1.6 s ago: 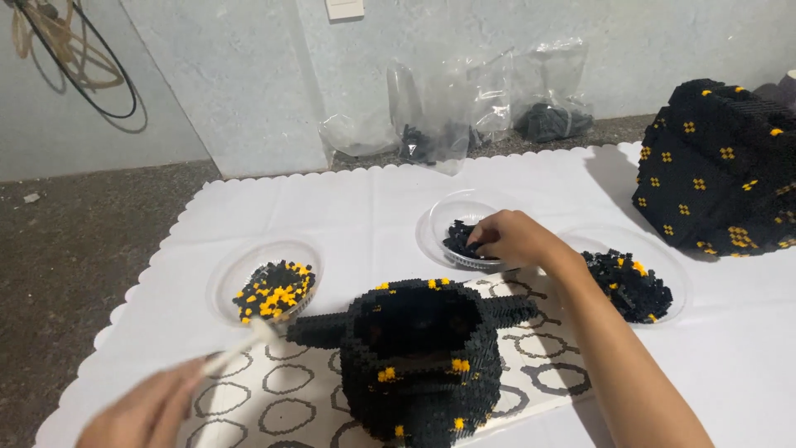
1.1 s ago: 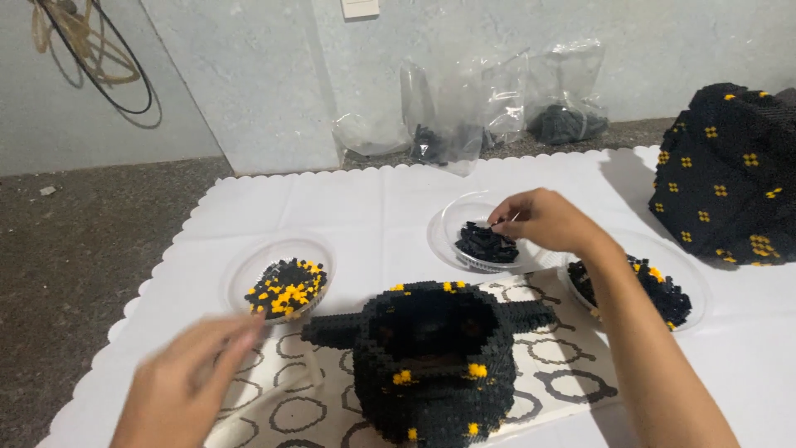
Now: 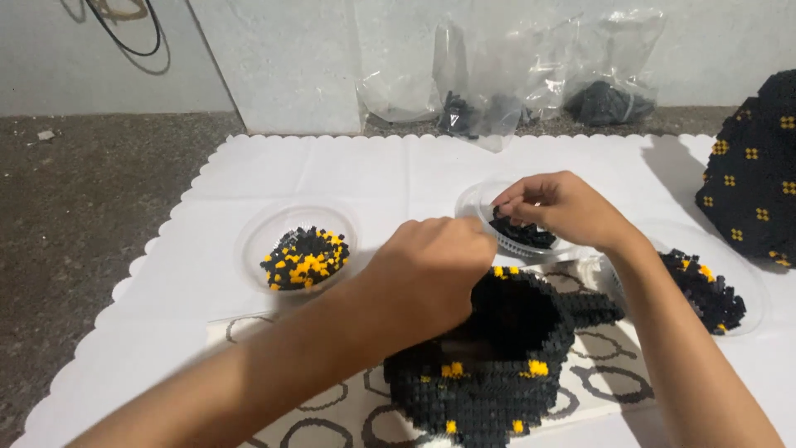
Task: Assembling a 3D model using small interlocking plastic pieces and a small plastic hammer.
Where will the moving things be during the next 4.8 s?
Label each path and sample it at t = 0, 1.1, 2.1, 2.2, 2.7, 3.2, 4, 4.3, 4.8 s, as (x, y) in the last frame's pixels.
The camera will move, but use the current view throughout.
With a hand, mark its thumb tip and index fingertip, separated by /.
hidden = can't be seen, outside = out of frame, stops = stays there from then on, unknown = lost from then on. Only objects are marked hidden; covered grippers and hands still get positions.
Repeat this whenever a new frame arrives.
black and yellow hollow brick model with two side arms: (483, 355) (473, 326) (468, 327) (467, 327) (467, 327) (464, 325) (468, 330) stops
left hand: (441, 274)/(455, 272) (443, 255)/(451, 247) (451, 247)/(443, 235) (454, 248)/(447, 234) (455, 250)/(445, 239) (447, 242)/(451, 238) (449, 241)/(485, 229) (453, 245)/(483, 233) (454, 246)/(474, 240)
right hand: (507, 209)/(497, 207) (499, 243)/(483, 238) (497, 239)/(481, 231) (496, 238)/(481, 231) (494, 240)/(480, 233) (493, 239)/(478, 233) (496, 243)/(481, 240) stops

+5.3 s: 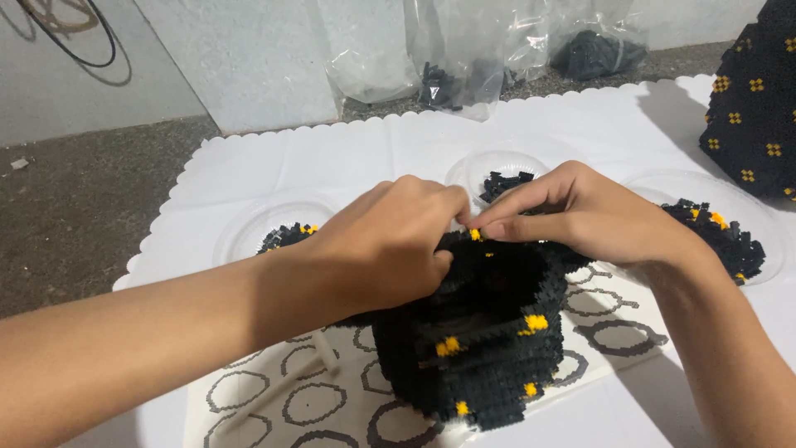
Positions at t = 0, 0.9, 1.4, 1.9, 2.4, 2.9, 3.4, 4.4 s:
black and yellow hollow brick model with two side arms: (475, 330) (459, 307) (457, 308) (456, 307) (456, 306) (454, 308) (454, 308) (449, 334)
left hand: (428, 251)/(452, 244) (433, 219)/(412, 216) (441, 222)/(430, 213) (434, 221)/(428, 209) (438, 228)/(434, 215) (437, 224)/(405, 225) (439, 224)/(432, 216) (413, 279)/(417, 269)
right hand: (490, 234)/(469, 229) (484, 210)/(468, 208) (482, 209)/(462, 210) (484, 212)/(465, 208) (479, 213)/(447, 179) (480, 213)/(451, 181) (480, 212)/(454, 194) (486, 245)/(493, 212)

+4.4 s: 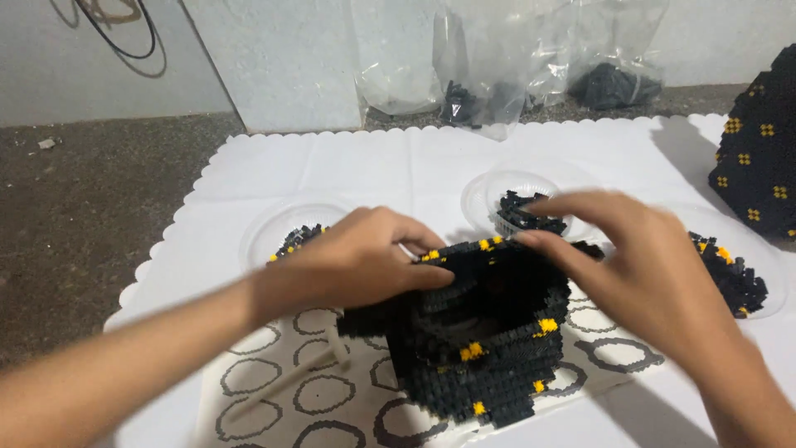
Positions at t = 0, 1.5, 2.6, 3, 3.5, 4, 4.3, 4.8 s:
black and yellow hollow brick model with two side arms: (480, 330) (610, 358) (495, 298) (452, 315) (467, 308) stops
left hand: (453, 276)/(451, 268) outside (453, 232)/(463, 238) (450, 219)/(457, 233) (418, 224)/(429, 249) (408, 210)/(432, 237) (416, 214)/(433, 236) (408, 222)/(431, 228)
right hand: (521, 251)/(527, 222) (686, 443)/(694, 369) (519, 338)/(631, 232) (429, 348)/(563, 292) unknown

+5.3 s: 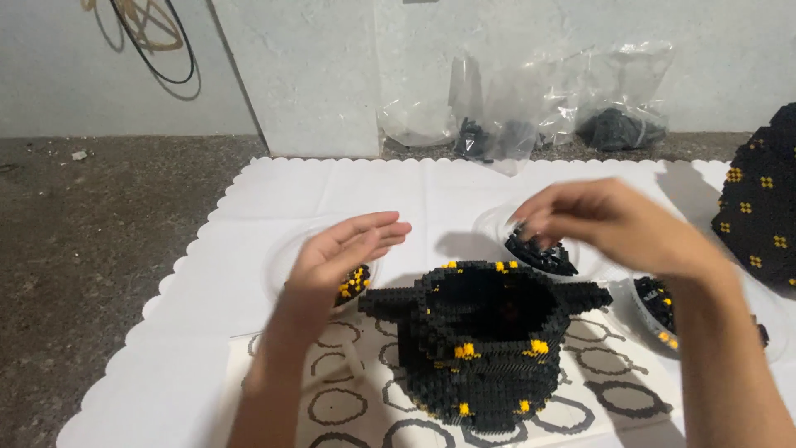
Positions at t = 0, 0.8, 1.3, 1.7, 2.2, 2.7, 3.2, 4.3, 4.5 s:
black and yellow hollow brick model with two side arms: (483, 342) (475, 326) (475, 332) (475, 333) (475, 334) (476, 334) (481, 334) (488, 356) (491, 356)
small white plastic hammer: (326, 371) (326, 371) (326, 371) (326, 371) (326, 371) (326, 371) (326, 371) (472, 229) (475, 234)
small black plastic brick: (517, 229) (487, 259) (490, 261) (479, 263) (479, 265) (477, 263) (479, 264) hidden hidden
left hand: (388, 245)/(407, 227) (455, 270)/(447, 278) (455, 270)/(451, 277) (455, 271)/(447, 281) (452, 270)/(438, 283) (453, 269)/(451, 277) (465, 271)/(454, 282) (421, 266)/(442, 245) (433, 265)/(435, 287)
right hand: (535, 232)/(513, 232) (501, 255)/(486, 265) (502, 264)/(489, 267) (494, 265)/(482, 270) (496, 266)/(486, 274) (499, 264)/(486, 274) (494, 273)/(485, 278) (521, 282)/(487, 261) (522, 283)/(493, 266)

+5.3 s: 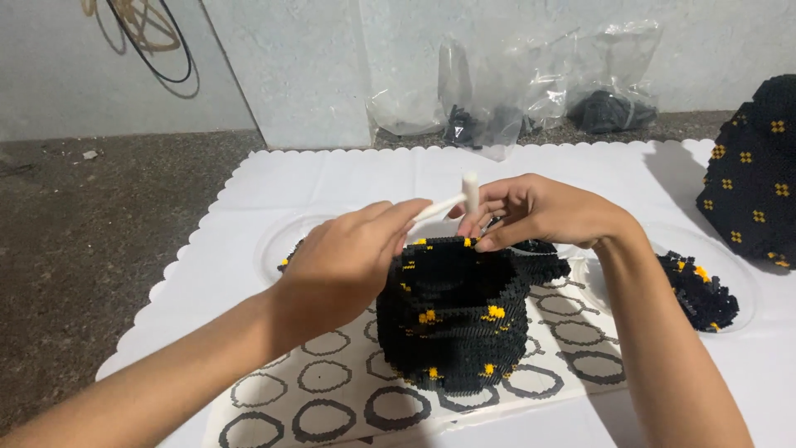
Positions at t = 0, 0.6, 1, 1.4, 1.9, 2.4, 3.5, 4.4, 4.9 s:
small white plastic hammer: (442, 205) (439, 228) (441, 207) (437, 229) (449, 212) (437, 208) (354, 335) (340, 356) (340, 356)
left hand: (405, 241)/(428, 229) (396, 225)/(425, 214) (410, 231)/(430, 226) (402, 233)/(417, 246) (412, 226)/(436, 231) (411, 224)/(422, 234) (318, 356)/(338, 335) (282, 248)/(309, 228) (275, 250)/(309, 230)
right hand: (483, 249)/(459, 232) (554, 194)/(529, 190) (553, 193)/(529, 194) (548, 200)/(529, 209) (542, 202)/(524, 212) (539, 199)/(521, 209) (544, 186)/(537, 182) (502, 210)/(485, 214) (496, 212)/(479, 220)

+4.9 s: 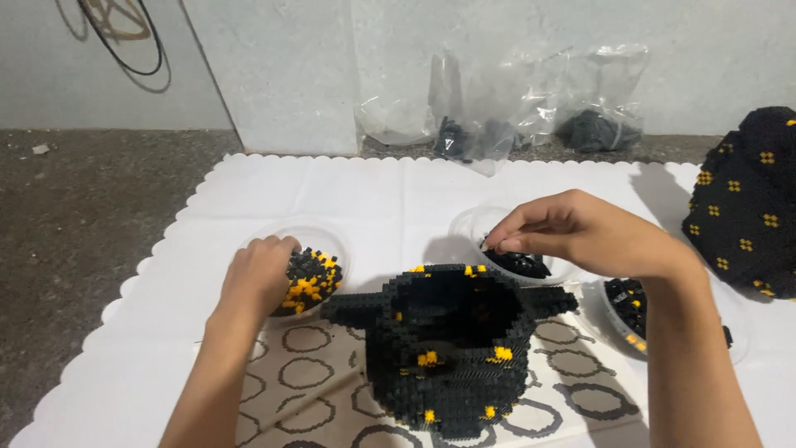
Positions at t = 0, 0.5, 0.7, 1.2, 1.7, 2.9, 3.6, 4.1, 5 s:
left hand: (256, 270)/(294, 247) (281, 245)/(297, 232) (310, 238)/(317, 213) (438, 234)/(445, 203) (466, 244)/(476, 252) (525, 249)/(526, 281) (437, 264)/(433, 280) (434, 265)/(418, 284) (432, 265)/(425, 280)
right hand: (510, 244)/(488, 250) (503, 267)/(477, 254) (537, 253)/(507, 245) (530, 263)/(503, 262) (533, 262)/(504, 260) (545, 282)/(551, 267) (572, 240)/(555, 237) (488, 258)/(475, 258) (479, 261)/(470, 253)

